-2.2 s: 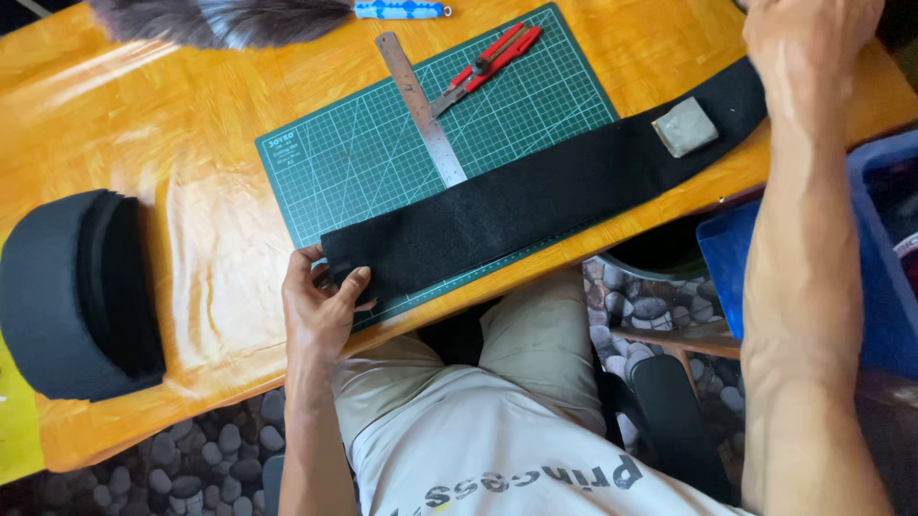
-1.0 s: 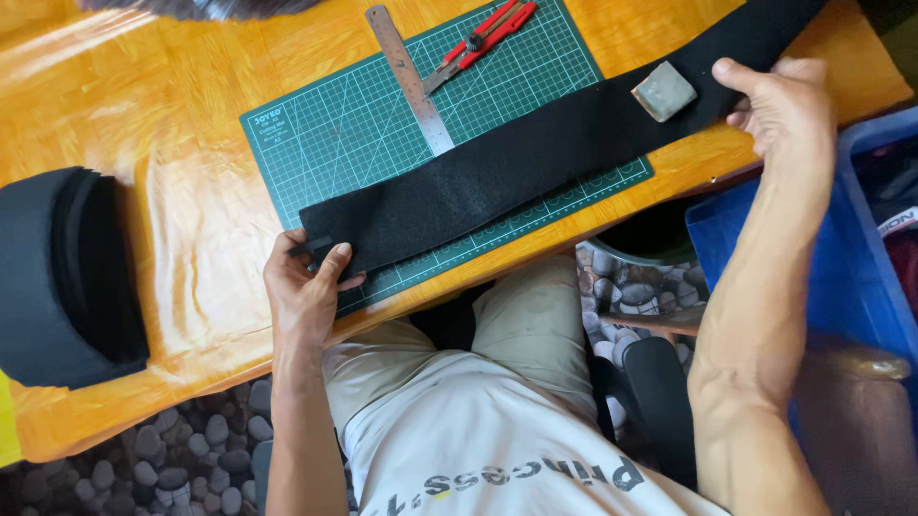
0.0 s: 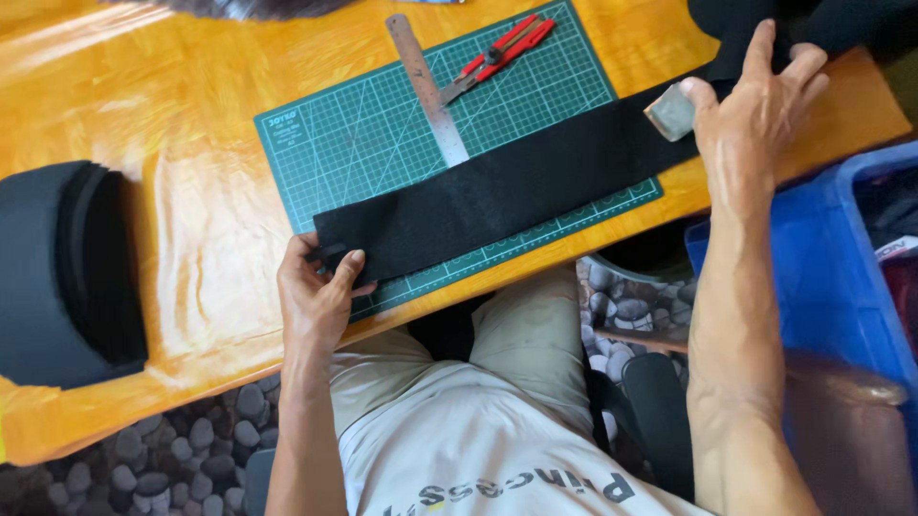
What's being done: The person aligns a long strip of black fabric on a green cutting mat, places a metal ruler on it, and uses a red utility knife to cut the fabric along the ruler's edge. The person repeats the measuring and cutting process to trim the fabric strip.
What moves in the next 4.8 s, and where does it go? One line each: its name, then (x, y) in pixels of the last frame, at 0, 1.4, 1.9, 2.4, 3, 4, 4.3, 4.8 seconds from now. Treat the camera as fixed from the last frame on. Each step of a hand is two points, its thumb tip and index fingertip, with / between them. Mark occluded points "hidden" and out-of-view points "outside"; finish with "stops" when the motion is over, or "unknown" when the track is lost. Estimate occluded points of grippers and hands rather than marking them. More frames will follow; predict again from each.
long black fabric strip: (567, 168) (558, 169) (549, 172) (510, 189) (512, 185) (543, 175) (556, 174) (560, 167)
small black clip: (326, 254) (326, 259) (322, 258) (297, 263) hidden (354, 245) (495, 51) outside
left hand: (358, 253)/(336, 242) (357, 257)/(326, 236) (345, 263)/(312, 244) (323, 272)/(264, 242) (291, 244)/(281, 231) (315, 232)/(297, 213) (316, 232)/(314, 225) (314, 232)/(311, 227)
right hand: (688, 84)/(769, 26) (686, 109)/(699, 85) (445, 213)/(432, 181) (295, 280)/(275, 265) (315, 261)/(305, 263) (378, 248)/(362, 244) (513, 43)/(505, 53) outside

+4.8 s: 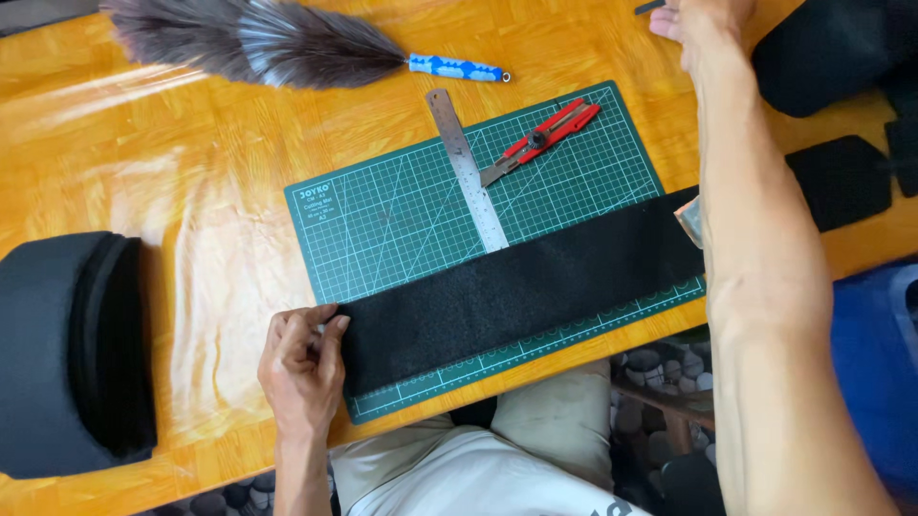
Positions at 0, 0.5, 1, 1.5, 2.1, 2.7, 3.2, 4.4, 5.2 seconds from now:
long black fabric strip: (602, 261) (602, 265) (593, 279) (601, 271) (571, 277) (594, 276) (596, 271) (589, 271) (584, 279)
metal ruler: (470, 182) (470, 182) (470, 182) (463, 176) (377, 147) (422, 208) (432, 214) stops
left hand: (337, 319)/(334, 314) (340, 317)/(339, 317) (338, 323)/(342, 314) (374, 335)/(334, 316) (364, 336)/(329, 315) (382, 336)/(342, 311) (380, 333)/(327, 317) (370, 349)/(327, 346) (359, 356)/(355, 343)
right hand: outside (661, 56)/(690, 22) (609, 264)/(619, 242) (456, 225)/(474, 203) (394, 149)/(388, 151) (443, 211)/(428, 185) (693, 295)/(714, 286) (658, 305)/(700, 284) (472, 343)/(463, 296)

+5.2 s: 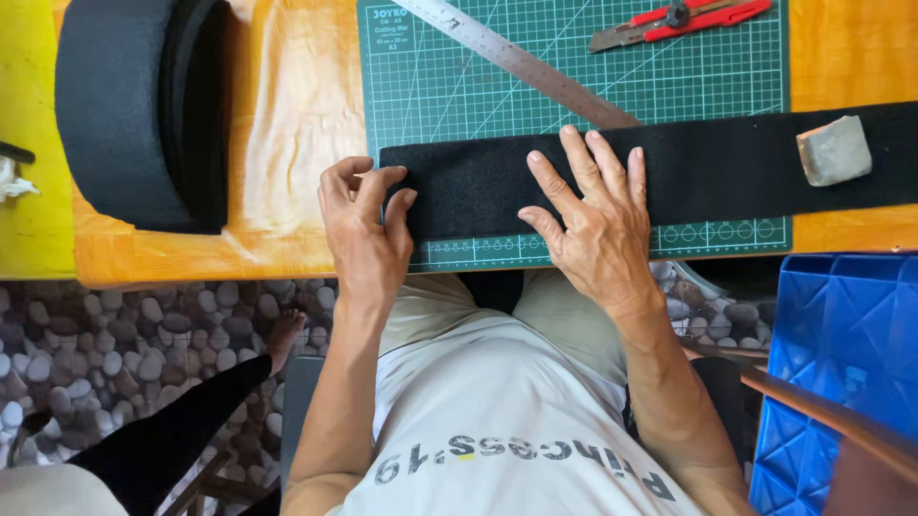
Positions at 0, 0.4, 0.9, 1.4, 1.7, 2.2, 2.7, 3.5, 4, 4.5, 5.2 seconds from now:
long black fabric strip: (671, 172) (664, 170) (668, 171) (663, 168) (666, 167) (667, 170) (663, 168) (663, 169) (670, 165) (659, 168) (648, 166)
left hand: (405, 189)/(404, 173) (443, 194)/(421, 169) (421, 198)/(412, 170) (405, 206)/(396, 173) stops
right hand: (521, 213)/(528, 158) (521, 213)/(529, 156) (522, 217)/(528, 159) (530, 219)/(545, 159) (531, 219)/(549, 160) (530, 221)/(550, 165) (473, 233)/(483, 162) (489, 231)/(498, 162) (518, 211)/(562, 120) (456, 251)/(442, 181) (449, 240)/(443, 179)

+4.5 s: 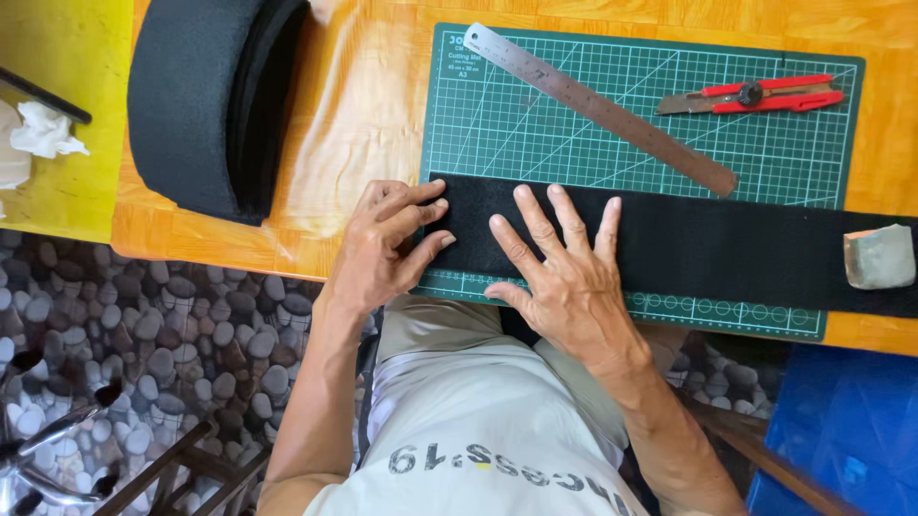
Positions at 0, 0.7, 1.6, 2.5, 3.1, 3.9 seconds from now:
long black fabric strip: (717, 251) (707, 247) (729, 252) (715, 251) (714, 250) (743, 246)
right hand: (493, 287)/(494, 219) (489, 277)/(495, 217) (590, 277)/(630, 217) (595, 279)/(625, 224) (595, 277)/(625, 224) (602, 273)/(643, 220)

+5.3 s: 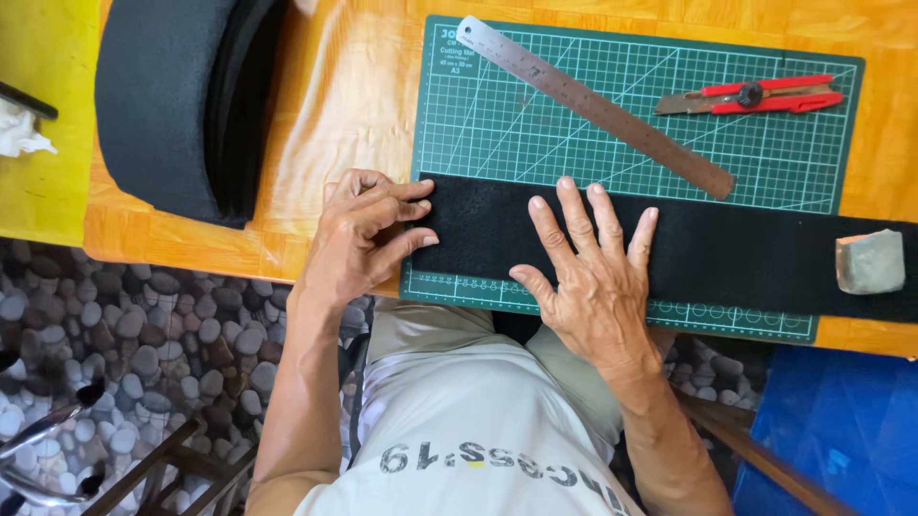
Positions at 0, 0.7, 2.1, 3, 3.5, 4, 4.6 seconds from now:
long black fabric strip: (710, 254) (736, 252) (725, 263) (710, 256) (712, 257) (759, 251) (732, 259)
right hand: (511, 268)/(533, 198) (578, 279)/(621, 214) (605, 276)/(642, 221) (603, 275)/(639, 223) (602, 273)/(640, 220) (612, 268)/(653, 217) (600, 272)/(650, 220)

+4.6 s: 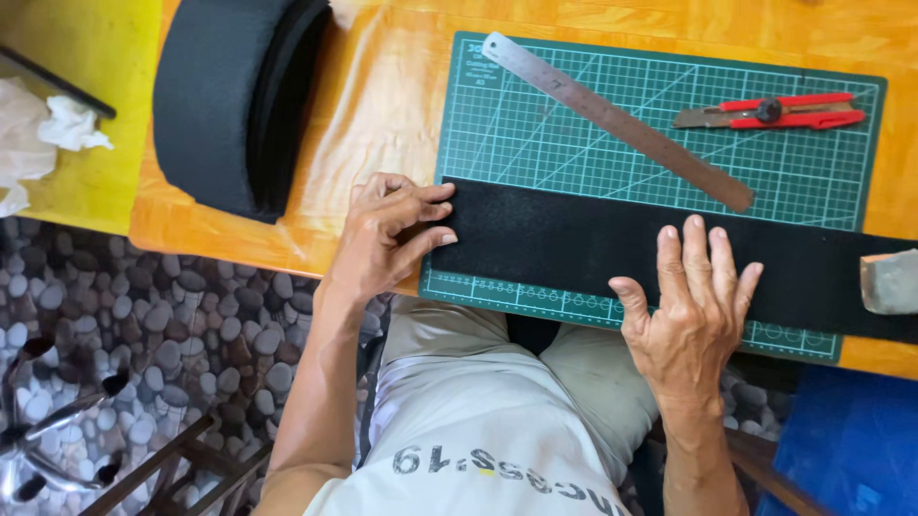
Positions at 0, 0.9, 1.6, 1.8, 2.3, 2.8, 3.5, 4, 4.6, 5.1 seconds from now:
long black fabric strip: (746, 269) (720, 273) (733, 260) (739, 260) (749, 262) (739, 264) (722, 274) (737, 270) (758, 266) (762, 267)
left hand: (454, 237)/(449, 213) (449, 237)/(447, 218) (451, 228)/(448, 218) (451, 226)/(449, 216) (453, 225)/(453, 214) (449, 227)/(446, 215) (429, 214)/(444, 218) (450, 234)/(447, 212) (454, 227)/(450, 213) (520, 231)/(524, 211)
right hand: (614, 279)/(666, 232) (549, 265)/(599, 210) (487, 267)/(532, 201) (520, 268)/(568, 205) (596, 273)/(651, 219) (604, 271)/(658, 221) (617, 279)/(656, 226) (618, 272)/(661, 224) stops

